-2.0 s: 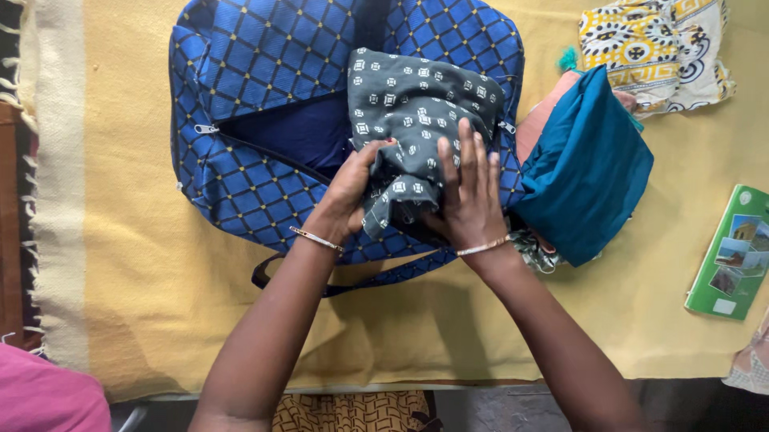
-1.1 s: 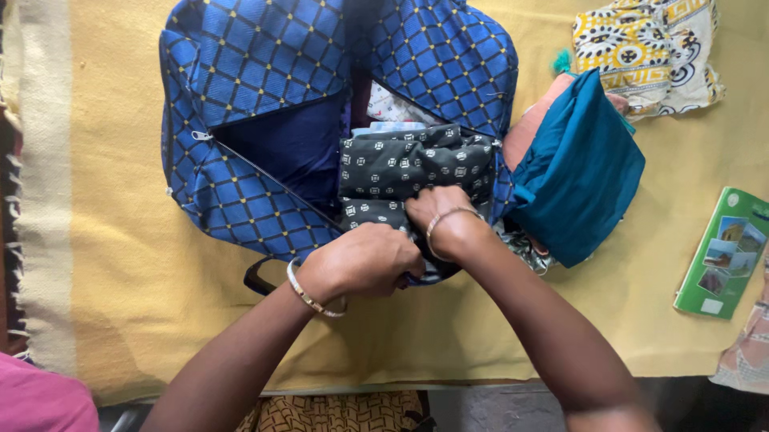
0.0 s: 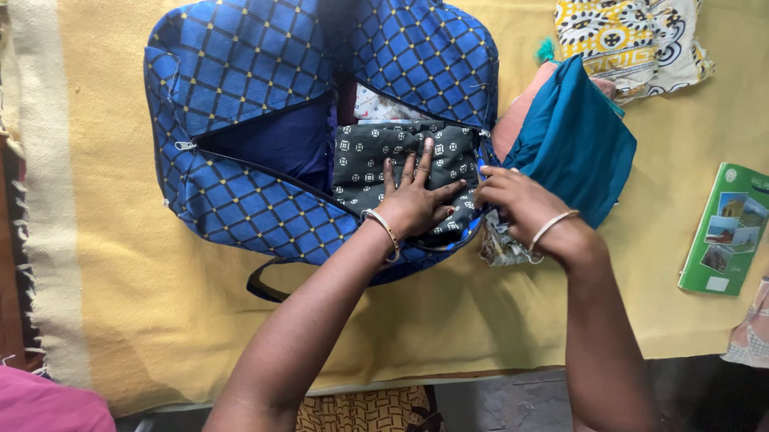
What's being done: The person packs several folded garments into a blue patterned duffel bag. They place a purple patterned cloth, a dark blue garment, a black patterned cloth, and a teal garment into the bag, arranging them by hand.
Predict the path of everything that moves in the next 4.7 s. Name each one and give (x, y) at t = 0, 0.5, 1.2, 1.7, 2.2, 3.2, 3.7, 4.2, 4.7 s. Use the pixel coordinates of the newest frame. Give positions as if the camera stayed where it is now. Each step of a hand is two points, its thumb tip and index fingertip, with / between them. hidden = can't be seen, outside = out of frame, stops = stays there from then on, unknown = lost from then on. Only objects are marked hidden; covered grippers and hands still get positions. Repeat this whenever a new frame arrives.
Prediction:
black patterned cloth: (399, 174) (393, 172) (390, 178) (385, 176) (385, 177) (391, 172) (379, 174) (386, 172) (390, 168)
left hand: (455, 213)/(463, 183) (440, 217)/(458, 181) (438, 209)/(457, 182) (413, 217)/(437, 194) (385, 184)/(338, 147) (391, 186)/(337, 146) (411, 240)/(404, 146) (409, 244)/(409, 149) (411, 237)/(411, 149)
right hand: (510, 224)/(477, 199) (472, 237)/(463, 224) (444, 255)/(439, 250) (444, 176)/(425, 140) (418, 190)/(424, 120) (405, 194)/(398, 134) (417, 203)/(415, 137) (429, 185)/(427, 175) (427, 200)/(424, 174)

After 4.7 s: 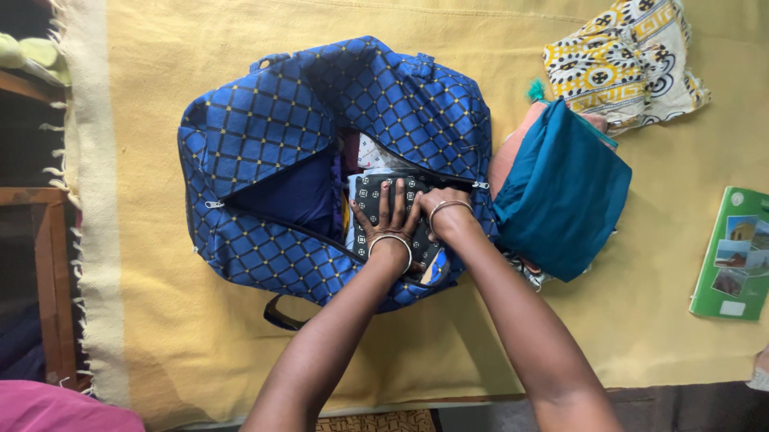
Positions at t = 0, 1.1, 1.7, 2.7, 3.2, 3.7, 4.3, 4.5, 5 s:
black patterned cloth: (396, 216) (445, 226) (439, 224) (379, 242) stops
teal garment: (562, 188) (562, 188) (562, 192) (429, 168) (407, 191) (403, 206) (404, 164) (403, 155) (401, 129)
left hand: (422, 270)/(419, 193) (411, 237)/(426, 195) (414, 237)/(418, 196) (408, 231)/(416, 195) (415, 229)/(410, 194) (416, 221)/(401, 188) (406, 222)/(397, 195) (404, 241)/(405, 208) (405, 241)/(407, 207)
right hand: (436, 236)/(433, 213) (439, 239)/(440, 220) (515, 248)/(543, 199) (427, 239)/(415, 211) (385, 246)/(382, 215) (395, 165)/(397, 140) (426, 114)/(409, 82) unknown

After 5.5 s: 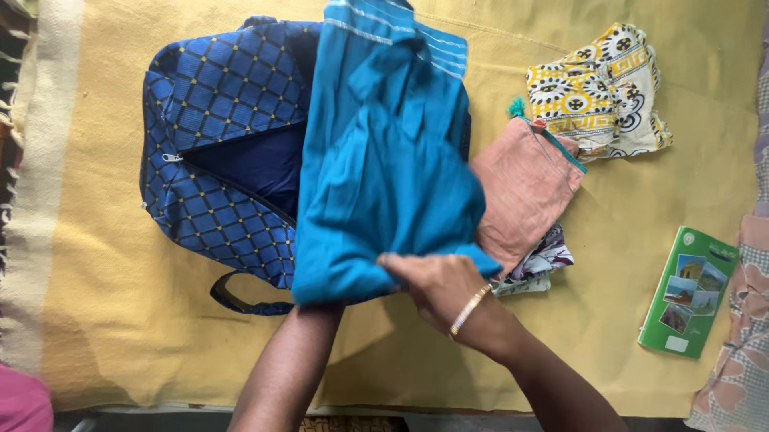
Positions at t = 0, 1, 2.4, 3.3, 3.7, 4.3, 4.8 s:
teal garment: (387, 174) (396, 130) (411, 130) (411, 125) (399, 125) (301, 162) (299, 170)
blue patterned duffel bag: (288, 162) (288, 162) (288, 162) (310, 162) (298, 155) (299, 148) (302, 142)
left hand: (380, 233)/(380, 194) (386, 264)/(384, 213) (378, 231)/(392, 203) (271, 174)/(269, 156) (258, 154)/(250, 88) (247, 101)/(224, 55) (301, 44)/(283, 73)
right hand: (405, 283)/(382, 264) (405, 85)/(408, 38) (393, 184)/(396, 147) (395, 179)/(402, 145) (400, 181)/(404, 148) (253, 182)/(287, 139) (229, 176)/(261, 137)

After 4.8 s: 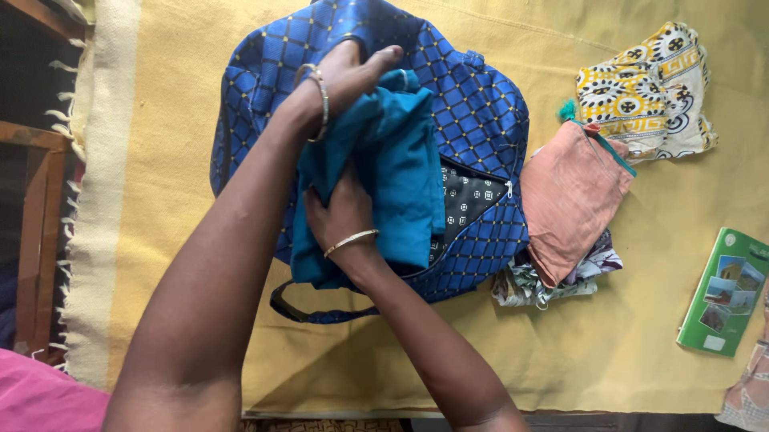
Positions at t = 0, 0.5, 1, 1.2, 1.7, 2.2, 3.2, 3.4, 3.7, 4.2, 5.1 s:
teal garment: (379, 180) (392, 148) (388, 167) (365, 135) (334, 141) (356, 142) (359, 172) (360, 168) (360, 161) (361, 158) (371, 137)
left hand: (388, 51)/(360, 80) (388, 59)/(381, 56) (386, 126)/(382, 115) (349, 204)/(349, 206) (357, 219)/(369, 198) (346, 260)/(344, 253) (339, 159)/(329, 135) (348, 148)/(317, 125) (329, 125)/(320, 121) (333, 129)/(331, 120) (325, 123)/(325, 108)
right hand: (309, 187)/(340, 146) (280, 121)/(293, 100) (296, 172)/(297, 118) (328, 216)/(314, 142) (378, 208)/(344, 141) (332, 188)/(318, 159) (298, 189)/(289, 177) (300, 203)/(292, 191) (309, 213)/(299, 205) (308, 223)/(290, 199) (302, 164)/(303, 143)

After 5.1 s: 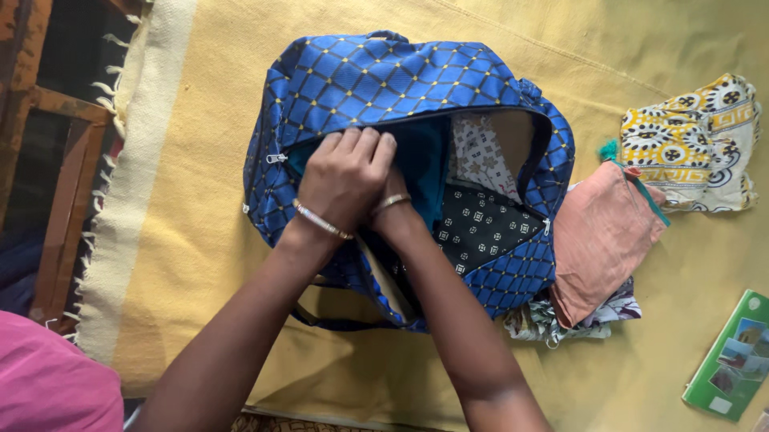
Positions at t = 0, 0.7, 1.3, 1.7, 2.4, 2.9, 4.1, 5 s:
teal garment: (411, 162) (403, 169) (419, 187) (420, 179) (396, 188) (389, 187) (386, 182) (383, 191)
blue patterned duffel bag: (408, 178) (415, 181) (405, 179) (406, 181) (417, 192) (412, 185) (398, 190) (398, 190)
left hand: (376, 151)/(378, 137) (335, 104)/(336, 94) (387, 96)/(378, 74) (403, 144)/(376, 137) (347, 251)/(355, 239) (369, 261)/(379, 252) (396, 171)/(385, 138) (389, 201)/(373, 161)
right hand: (339, 181)/(342, 161) (310, 127)/(299, 106) (342, 119)/(354, 99) (337, 126)/(339, 113) (317, 225)/(303, 187) (327, 239)/(308, 209) (384, 191)/(410, 153) (396, 196)/(393, 187)

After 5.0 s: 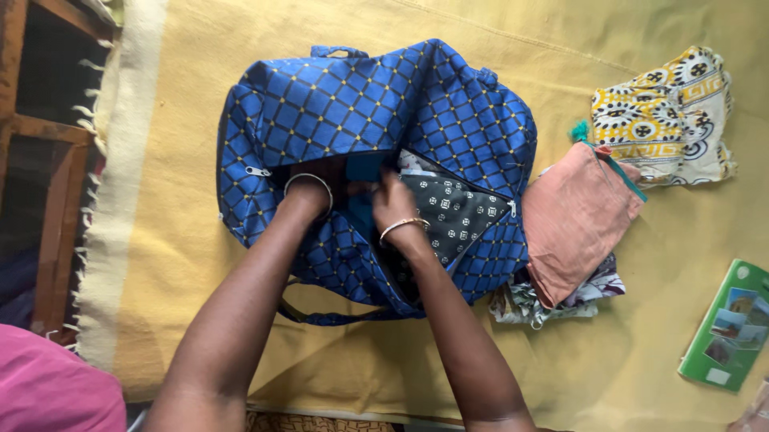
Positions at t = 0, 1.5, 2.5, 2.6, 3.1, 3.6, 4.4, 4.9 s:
teal garment: (363, 180) (365, 181) (329, 177) stops
stack of peach and floral garments: (579, 228) (579, 228) (579, 228) (579, 228) (579, 228) (571, 232) (722, 260) (726, 253)
left hand: (370, 190)/(352, 151) (374, 189)/(349, 150) (492, 210)/(490, 175) (491, 208)/(489, 174) stops
right hand: (376, 183)/(372, 175) (434, 239)/(448, 170) (449, 216)/(473, 183) (454, 220)/(475, 189) (573, 224)/(582, 212) (587, 230)/(579, 236) (624, 214)/(650, 211) (496, 209)/(502, 208)

